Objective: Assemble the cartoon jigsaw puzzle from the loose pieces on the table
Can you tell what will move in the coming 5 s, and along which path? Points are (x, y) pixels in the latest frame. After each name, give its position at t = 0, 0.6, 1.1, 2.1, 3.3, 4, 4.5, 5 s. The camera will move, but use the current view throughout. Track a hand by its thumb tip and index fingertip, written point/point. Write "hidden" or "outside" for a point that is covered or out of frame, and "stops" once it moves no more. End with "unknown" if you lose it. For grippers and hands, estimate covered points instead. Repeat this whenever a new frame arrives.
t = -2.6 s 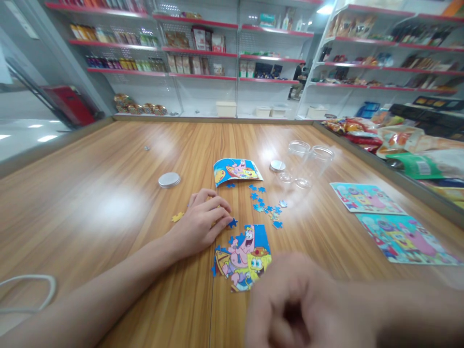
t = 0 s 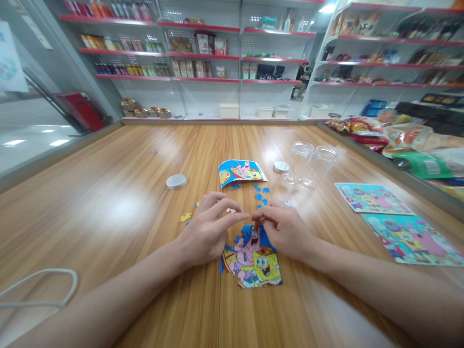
blue jigsaw edge piece: (252, 217) (248, 227) stops
yellow and blue jigsaw piece: hidden hidden hidden hidden (231, 209) (230, 212) (246, 230) (246, 226)
left hand: (227, 225)/(249, 221) (233, 233)/(247, 234) (228, 238)/(246, 246) (225, 233)/(248, 239) (214, 206)/(228, 199) (231, 212)/(230, 213) (238, 233)/(244, 237) (243, 230)/(242, 227)
right hand: (268, 220)/(254, 223) (267, 221)/(253, 225) (266, 225)/(250, 229) (270, 225)/(252, 226) (275, 215)/(263, 201) (264, 214)/(259, 209) (248, 240)/(248, 237) (253, 225)/(252, 231)

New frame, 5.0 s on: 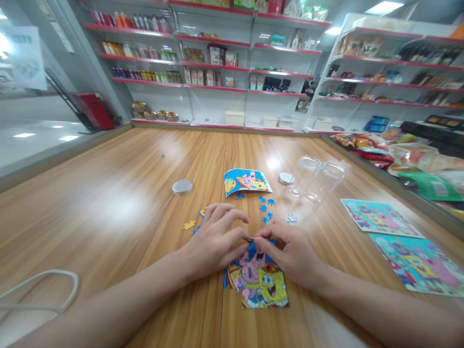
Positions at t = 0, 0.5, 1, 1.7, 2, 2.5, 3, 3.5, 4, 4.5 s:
yellow and blue jigsaw piece: (252, 239) (254, 235) (251, 241) (250, 231) (247, 233) (242, 228) (251, 233) (254, 231) (249, 221) (249, 220)
left hand: (248, 243)/(247, 239) (242, 235)/(252, 233) (245, 240)/(248, 240) (233, 225)/(238, 229) (240, 238)/(246, 237) (242, 235)/(241, 233) (231, 221)/(241, 218) (240, 242)/(252, 238) (238, 237)/(253, 232) (235, 234)/(249, 229)
right hand: (258, 238)/(257, 244) (260, 236)/(261, 245) (257, 239)/(260, 248) (262, 239)/(254, 229) (258, 243)/(250, 230) (256, 259)/(251, 263) (258, 258)/(250, 261) (275, 225)/(267, 214) (269, 225)/(260, 220) (265, 226)/(262, 226)

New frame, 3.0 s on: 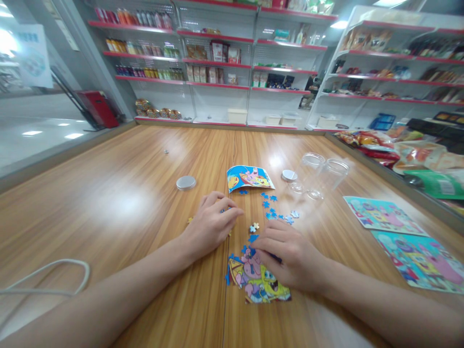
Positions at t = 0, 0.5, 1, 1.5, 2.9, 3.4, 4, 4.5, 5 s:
yellow and blue jigsaw piece: (254, 228) (256, 225) (252, 216) stops
blue and pink jigsaw piece: hidden hidden hidden hidden (246, 244) (246, 242) (243, 250) (239, 246) (242, 253)
left hand: (234, 216)/(244, 213) (243, 236)/(254, 233) (241, 232)/(255, 227) (237, 229)/(251, 224) (250, 264)/(253, 240) (240, 246)/(243, 243) (240, 246)/(240, 244) (238, 250)/(245, 250) (243, 250)/(244, 256)
right hand: (260, 252)/(253, 255) (278, 221)/(269, 210) (271, 221)/(263, 216) (268, 221)/(264, 222) (261, 245)/(254, 243) (260, 247)/(258, 246) (260, 246)/(259, 248) (261, 261)/(255, 264) (258, 265)/(258, 271)

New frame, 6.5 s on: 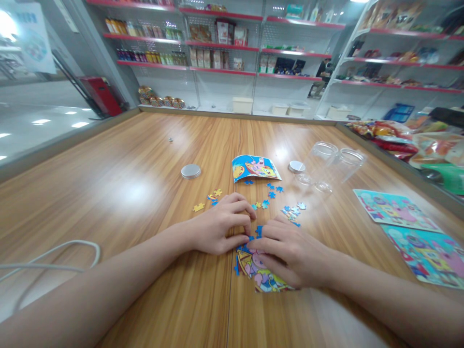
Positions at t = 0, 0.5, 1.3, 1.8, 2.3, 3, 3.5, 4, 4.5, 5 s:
dark blue jigsaw piece: hidden hidden hidden hidden hidden hidden hidden hidden (253, 227) (262, 222)
left hand: (249, 240)/(249, 238) (249, 241)/(248, 238) (233, 234)/(244, 245) (240, 221)/(252, 224) (253, 244)/(254, 234) (255, 244)/(252, 232) (253, 238)/(249, 234) (252, 237)/(255, 237) (253, 221)/(255, 216) (259, 256)/(269, 217)
right hand: (261, 257)/(253, 250) (260, 255)/(256, 255) (268, 249)/(256, 239) (271, 255)/(261, 256) (269, 250)/(260, 253) (269, 247)/(265, 255) (269, 251)/(262, 255) (265, 262)/(258, 262) (265, 239)/(265, 242) (269, 221)/(268, 223)

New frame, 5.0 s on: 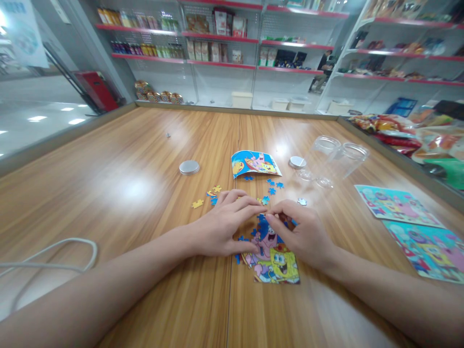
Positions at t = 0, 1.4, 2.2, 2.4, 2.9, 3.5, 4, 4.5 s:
dark blue jigsaw piece: (262, 218) (259, 232) (255, 219) (252, 209) stops
left hand: (259, 252)/(269, 213) (258, 259)/(267, 212) (250, 218)/(248, 223) (247, 211)/(247, 207) (234, 197)/(236, 192) (248, 250)/(261, 228) stops
right hand: (269, 218)/(268, 220) (265, 233)/(264, 231) (268, 237)/(266, 238) (268, 268)/(263, 270) (267, 270)/(271, 274) (280, 210)/(283, 214) (278, 208)/(273, 202) (280, 209)/(269, 207)

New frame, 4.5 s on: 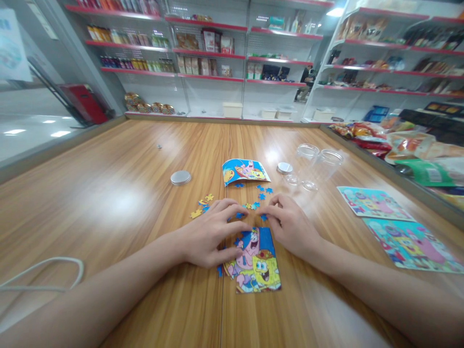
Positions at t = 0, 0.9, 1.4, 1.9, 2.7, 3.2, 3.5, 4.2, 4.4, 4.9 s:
blue jigsaw piece with white back: (290, 205) (290, 205) (290, 205) (289, 203) (275, 198) (276, 197) (276, 197) (276, 199) (275, 202) (259, 216)
left hand: (242, 255)/(252, 234) (242, 254)/(252, 234) (242, 253)/(252, 234) (241, 254)/(252, 234) (242, 252)/(253, 232) (241, 252)/(253, 230) (242, 251)/(253, 231) (242, 255)/(254, 232) (243, 256)/(254, 233) (247, 256)/(255, 223)
right hand: (269, 213)/(259, 212) (259, 331)/(253, 324) (264, 296)/(258, 297) (289, 207)/(294, 211) (276, 206)/(268, 205) unknown

